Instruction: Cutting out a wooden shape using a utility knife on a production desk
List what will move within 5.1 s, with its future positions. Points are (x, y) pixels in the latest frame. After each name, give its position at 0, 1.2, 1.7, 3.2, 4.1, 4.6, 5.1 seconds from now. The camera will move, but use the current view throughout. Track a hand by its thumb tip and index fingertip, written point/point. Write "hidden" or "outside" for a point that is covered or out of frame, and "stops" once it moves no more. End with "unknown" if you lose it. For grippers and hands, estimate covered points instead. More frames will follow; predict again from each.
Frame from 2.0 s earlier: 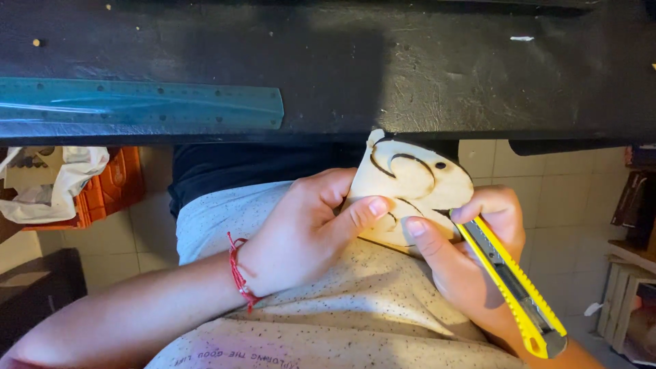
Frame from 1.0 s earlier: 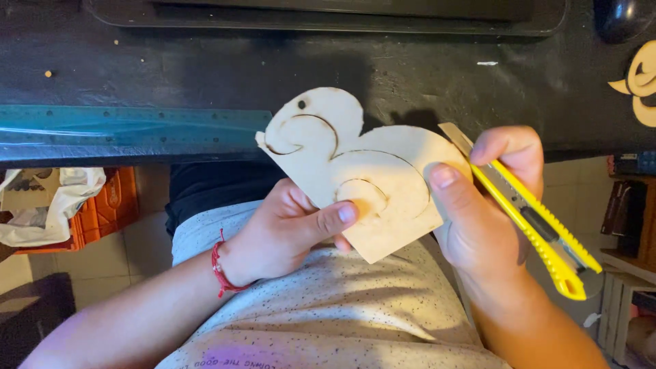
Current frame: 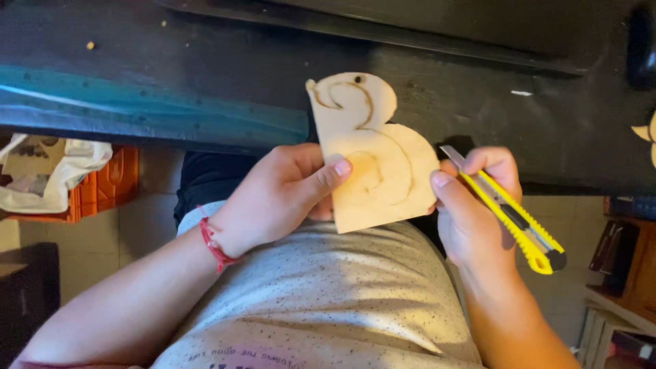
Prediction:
plywood letter B cutout: (369, 156) (361, 132) (363, 130) (366, 127) stops
yellow utility knife: (506, 211) (443, 198) (441, 203) (447, 196) (451, 195) (455, 194) (457, 191)
left hand: (347, 167)/(331, 195) (329, 163)/(350, 155) (331, 162)/(352, 154) stops
right hand: (439, 176)/(470, 170) (378, 173)/(386, 169) (379, 174)/(386, 172) (383, 178)/(390, 178) (383, 180)/(393, 182) (386, 181)/(389, 180) (387, 185)/(393, 184)

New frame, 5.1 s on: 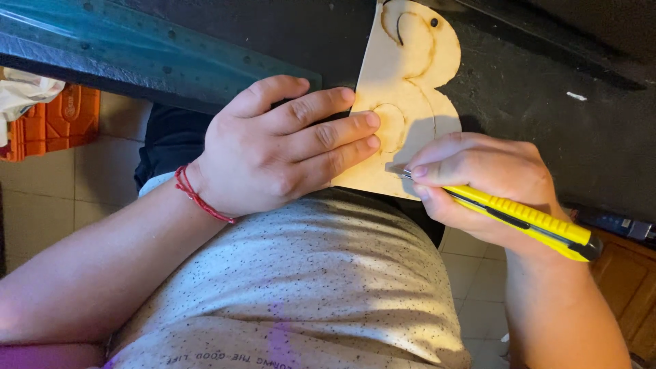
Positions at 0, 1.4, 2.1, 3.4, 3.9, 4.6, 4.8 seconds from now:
plywood letter B cutout: (405, 107) (406, 105) (412, 112) (445, 292) (436, 274) (399, 359) (427, 328)
yellow utility knife: (502, 210) (519, 205) (517, 224) (581, 331) (554, 317) (528, 182) (532, 137)
left hand: (350, 144)/(379, 140) (350, 143)/(379, 139) (338, 160)/(370, 148) (402, 277)/(412, 265) (403, 263)/(371, 261) outside outside
right hand: (413, 186)/(419, 185) (422, 187)/(422, 188) (439, 219)/(415, 211) (496, 293)/(488, 218) (470, 267)/(487, 247) (532, 187)/(540, 150) (539, 165)/(580, 98)

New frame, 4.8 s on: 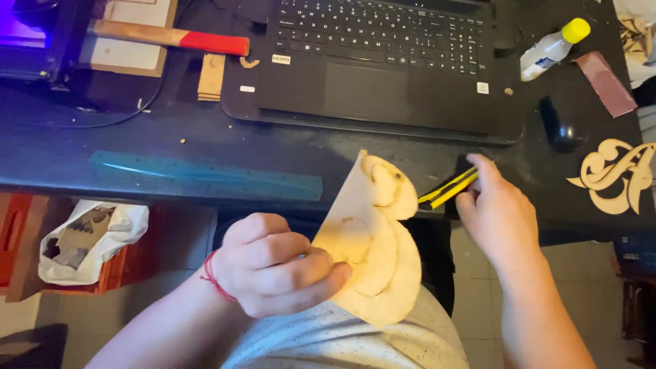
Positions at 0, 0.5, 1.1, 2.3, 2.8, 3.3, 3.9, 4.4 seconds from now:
plywood letter B cutout: (369, 238) (432, 263) (411, 330) (411, 345) (405, 341) (397, 336) (416, 331) (419, 316)
left hand: (322, 271)/(344, 274) (339, 302)/(358, 256) (359, 368)/(350, 366) outside outside/(366, 361) (358, 362)/(340, 365) (355, 344)/(360, 350) (362, 346)/(356, 334)
right hand: (470, 200)/(474, 158) (407, 318)/(401, 282) outside/(372, 334) outside/(377, 345) outside/(382, 341) outside/(377, 335) (395, 363)/(399, 335) (387, 351)/(395, 326)

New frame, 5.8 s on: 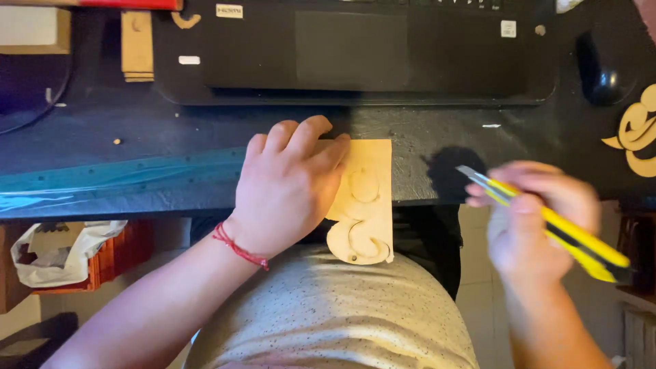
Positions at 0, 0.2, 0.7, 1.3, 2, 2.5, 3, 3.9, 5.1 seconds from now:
plywood letter B cutout: (359, 198) (360, 196) (367, 203) (361, 198) (355, 198) (365, 237) (374, 274) (380, 290) (354, 216)
yellow utility knife: (548, 223) (479, 206) (466, 174) (456, 174) (457, 174) (460, 225) (483, 268) (494, 281) (467, 183)
left hand: (338, 163)/(346, 142) (337, 194)/(361, 171) (351, 214)/(370, 194) (344, 206)/(370, 191) (337, 212)/(352, 204) (332, 264)/(364, 267) (348, 251)/(354, 237) (361, 266)/(364, 252) (335, 218)/(359, 202)
right hand: (516, 201)/(519, 187) (441, 195)/(442, 185) (423, 175)/(424, 171) (415, 177)/(413, 175) (433, 185)/(422, 171) (404, 229)/(421, 203) (432, 257)/(440, 227) (435, 257)/(436, 230) (438, 179)/(435, 149)

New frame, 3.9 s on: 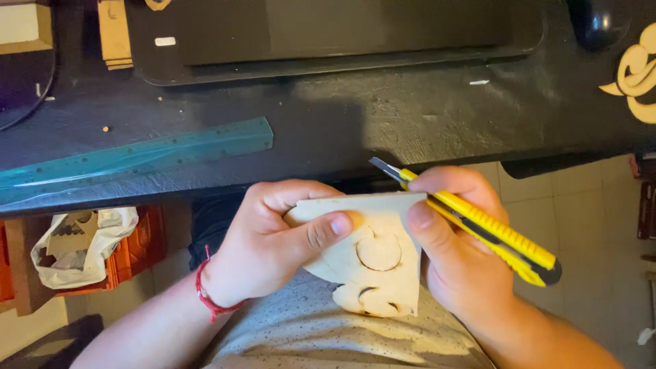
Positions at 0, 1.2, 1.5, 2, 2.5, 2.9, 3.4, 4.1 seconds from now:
plywood letter B cutout: (367, 249) (340, 183) (348, 179) stops
yellow utility knife: (472, 222) (456, 142) (413, 90) (383, 95) (381, 96) (380, 97) (386, 104) (387, 105)
left hand: (345, 226)/(350, 215) (322, 186)/(345, 169) (324, 182)/(345, 166) (327, 180)/(346, 168) stops
right hand: (417, 210)/(420, 187) (423, 139)/(420, 112) (371, 116)/(364, 109) (344, 121)/(344, 114) (343, 123)/(341, 117) (342, 124)/(341, 117) (345, 126)/(341, 121) (349, 125)/(347, 119)

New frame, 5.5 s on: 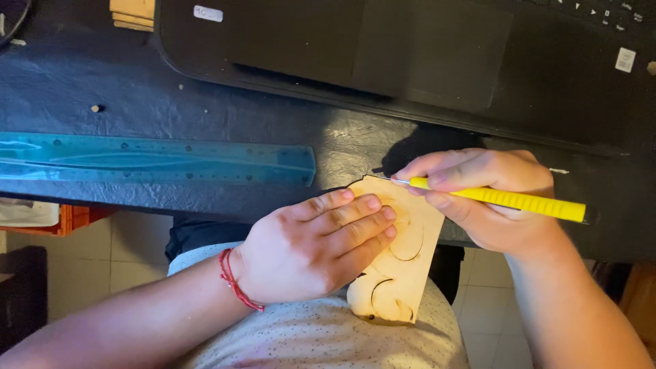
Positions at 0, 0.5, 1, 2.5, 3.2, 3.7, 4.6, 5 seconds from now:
yellow utility knife: (488, 196) (484, 201) (483, 201) (501, 202) (490, 210) (488, 212) (490, 214) (489, 219)
right hand: (428, 197)/(434, 187) (424, 199)/(427, 189) (424, 199)/(428, 190) (435, 195)/(439, 188) (422, 200)/(432, 191) (424, 203)/(431, 195) (426, 201)/(436, 199) (424, 205)/(433, 202)

